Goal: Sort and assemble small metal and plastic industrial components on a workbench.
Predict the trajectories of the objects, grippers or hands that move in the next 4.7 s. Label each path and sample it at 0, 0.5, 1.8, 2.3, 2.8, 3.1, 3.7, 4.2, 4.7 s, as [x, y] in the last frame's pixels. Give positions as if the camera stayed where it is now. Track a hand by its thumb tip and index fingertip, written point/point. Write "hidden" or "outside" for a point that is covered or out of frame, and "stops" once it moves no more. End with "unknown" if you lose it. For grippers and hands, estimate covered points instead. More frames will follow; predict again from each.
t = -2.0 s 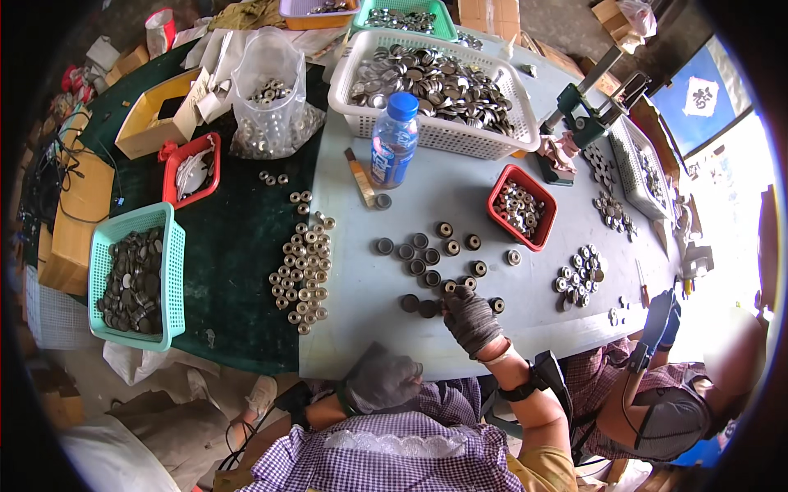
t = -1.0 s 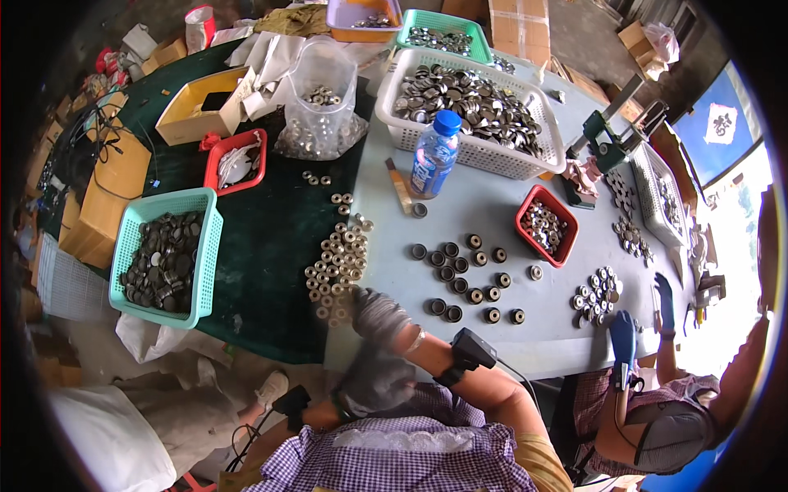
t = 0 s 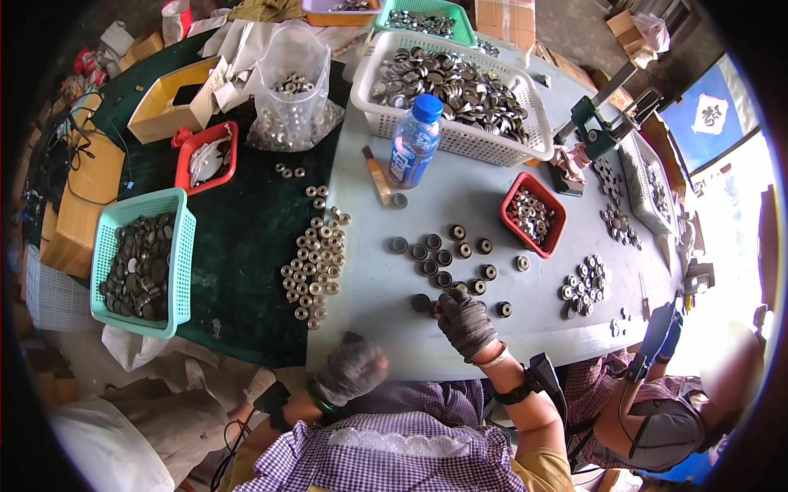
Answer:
black round cap: [437, 309] [441, 305] [469, 315] stops
left hand: [385, 363]/[380, 360] [386, 362]/[383, 357] [386, 362]/[382, 359] [385, 364]/[381, 360] [330, 282]/[328, 284] [314, 244]/[311, 235] [393, 299]/[388, 289] [437, 330]/[428, 304] [427, 326]/[418, 306]
right hand: [439, 316]/[440, 307] [442, 315]/[441, 310] [451, 280]/[452, 269] [445, 282]/[442, 273] [443, 276]/[436, 268] [444, 300]/[451, 276] [456, 346]/[460, 327] [464, 354]/[483, 321] [457, 343]/[470, 313]

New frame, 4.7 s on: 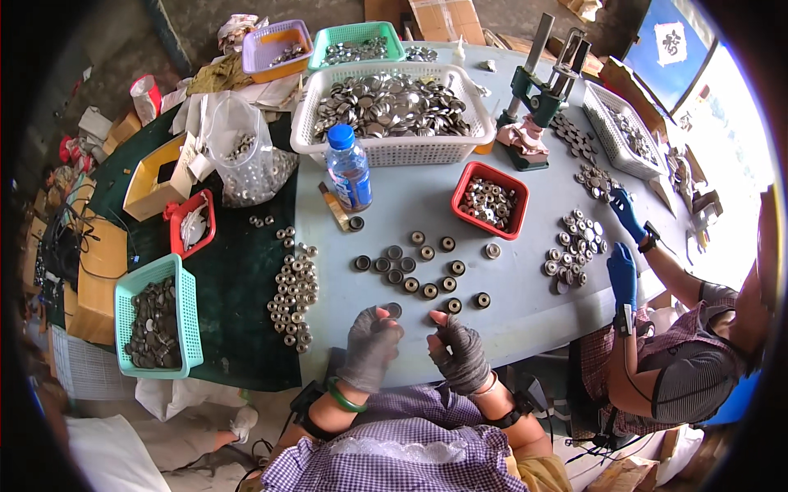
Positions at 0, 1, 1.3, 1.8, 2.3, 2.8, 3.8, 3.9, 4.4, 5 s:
silver metal ring insert: hidden [399, 309] [402, 310] [416, 309] stops
left hand: [397, 331]/[385, 315] [355, 352]/[351, 350] [302, 332]/[298, 331] [320, 329]/[314, 325] [335, 335]/[330, 330] [392, 344]/[385, 327] [403, 343]/[395, 321] [401, 342]/[391, 320] [394, 339]/[384, 317] [393, 331]/[381, 314]
right hand: [429, 343]/[431, 311] [401, 318]/[399, 313] [406, 316]/[401, 312] [430, 326]/[431, 305] [431, 353]/[432, 340] [425, 351]/[420, 325] [415, 355]/[412, 320] [416, 357]/[415, 321] [424, 346]/[421, 313] [412, 341]/[406, 307]

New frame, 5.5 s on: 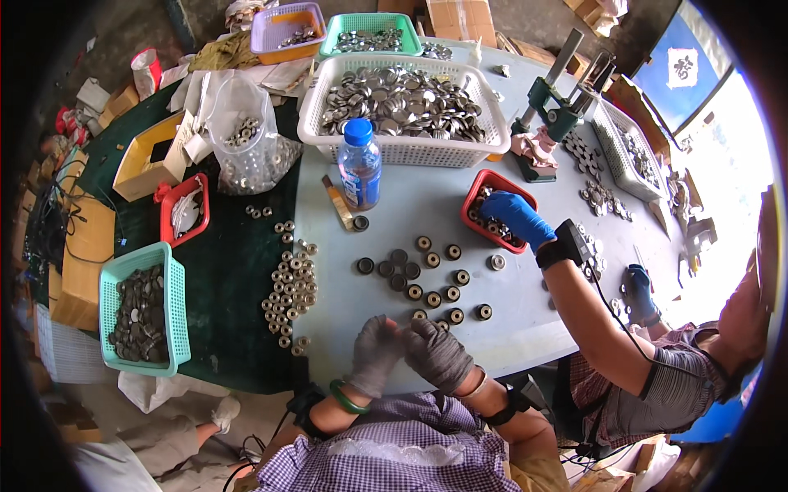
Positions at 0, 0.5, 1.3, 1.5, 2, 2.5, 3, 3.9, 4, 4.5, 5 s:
black round cap: [411, 269] [411, 269] [411, 266] [410, 266] [445, 253] stops
left hand: [400, 329]/[395, 325] [387, 340]/[380, 326] [393, 344]/[385, 329] [391, 347]/[384, 330] [310, 346]/[305, 337] [319, 341]/[314, 334] [340, 349]/[335, 341] [406, 362]/[402, 343] [404, 358]/[397, 338] [400, 351]/[390, 330] [430, 340]/[422, 320]
right hand: [409, 343]/[406, 336] [424, 282]/[422, 274] [407, 283]/[392, 276] [411, 284]/[398, 276] [426, 283]/[427, 265] [511, 264]/[521, 242] [437, 354]/[436, 339] [413, 371]/[419, 344] [416, 370]/[425, 335] [432, 358]/[438, 328] [463, 362]/[467, 345]

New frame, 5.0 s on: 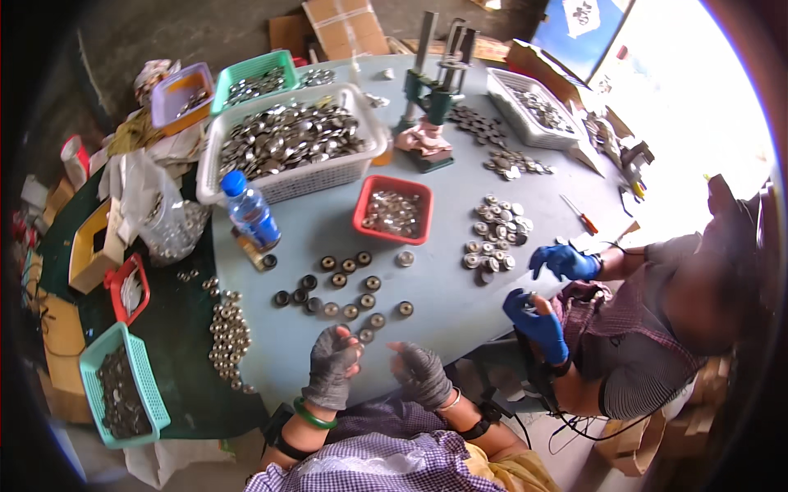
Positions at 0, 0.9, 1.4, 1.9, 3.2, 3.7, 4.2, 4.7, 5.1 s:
left hand: [356, 349]/[345, 333] [379, 358]/[369, 343] [386, 358]/[376, 353] [383, 356]/[371, 349] [352, 358]/[346, 349] [327, 369]/[317, 358] [335, 373]/[323, 359] [329, 368]/[323, 360] [329, 366]/[320, 355]
right hand: [396, 361]/[393, 345] [398, 371]/[400, 349] [390, 378]/[384, 358] [382, 365]/[384, 360] [403, 349]/[403, 338] [335, 317]/[334, 311] [330, 317]/[316, 296] [325, 305]/[314, 297] [386, 223]/[389, 211]

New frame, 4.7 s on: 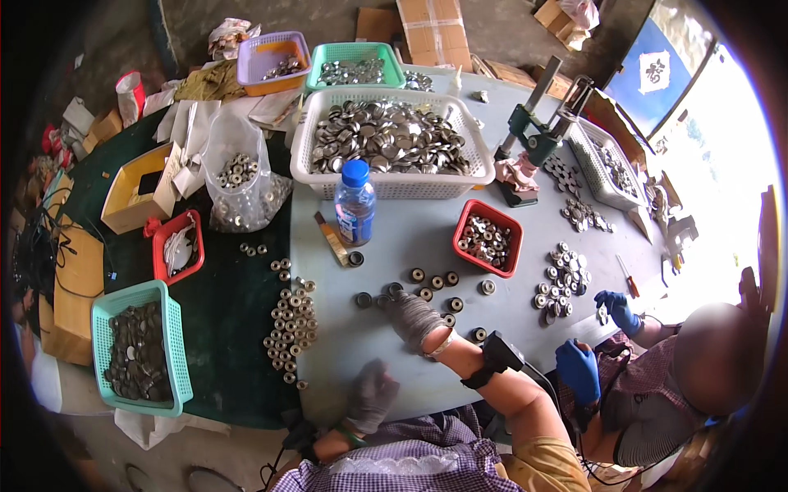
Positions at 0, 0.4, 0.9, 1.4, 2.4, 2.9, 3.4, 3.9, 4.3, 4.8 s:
left hand: [389, 378]/[384, 368] [388, 375]/[380, 363] [393, 374]/[383, 360] [442, 378]/[432, 349] [417, 377]/[405, 352] [436, 360]/[427, 339] [449, 355]/[438, 337] [440, 350]/[431, 333] [442, 350]/[432, 336] [388, 326]/[406, 323]
right hand: [396, 315]/[385, 304] [470, 248]/[474, 236] [482, 249]/[485, 243] [447, 384]/[447, 371] [452, 387]/[460, 357] [471, 378]/[479, 346] [480, 369]/[492, 335] [475, 366]/[477, 343] [464, 365]/[469, 340] [489, 258]/[497, 236]

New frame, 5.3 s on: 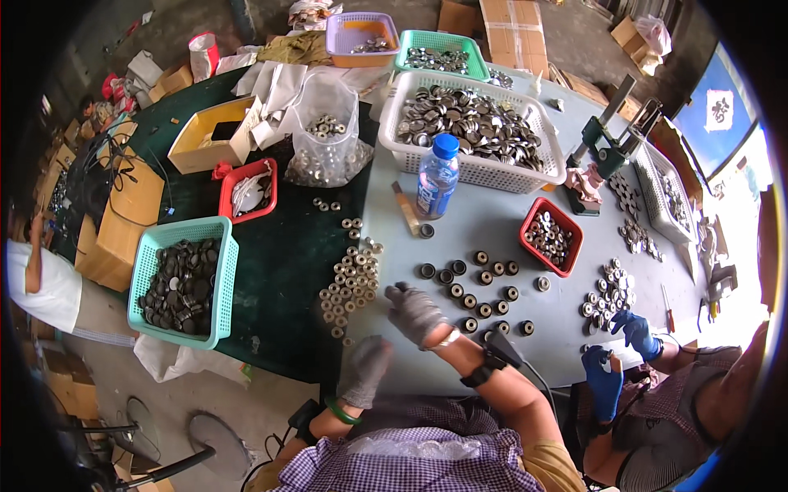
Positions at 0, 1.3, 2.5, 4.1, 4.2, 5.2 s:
left hand: [386, 348]/[388, 351] [421, 357]/[417, 354] [426, 363]/[424, 357] [388, 359]/[385, 359] [388, 359]/[385, 359] [394, 370]/[392, 369]
right hand: [391, 306]/[389, 293] [488, 281]/[489, 276] [457, 268]/[456, 266] [441, 279]/[445, 275] [440, 278]/[445, 275] [397, 309]/[393, 294]

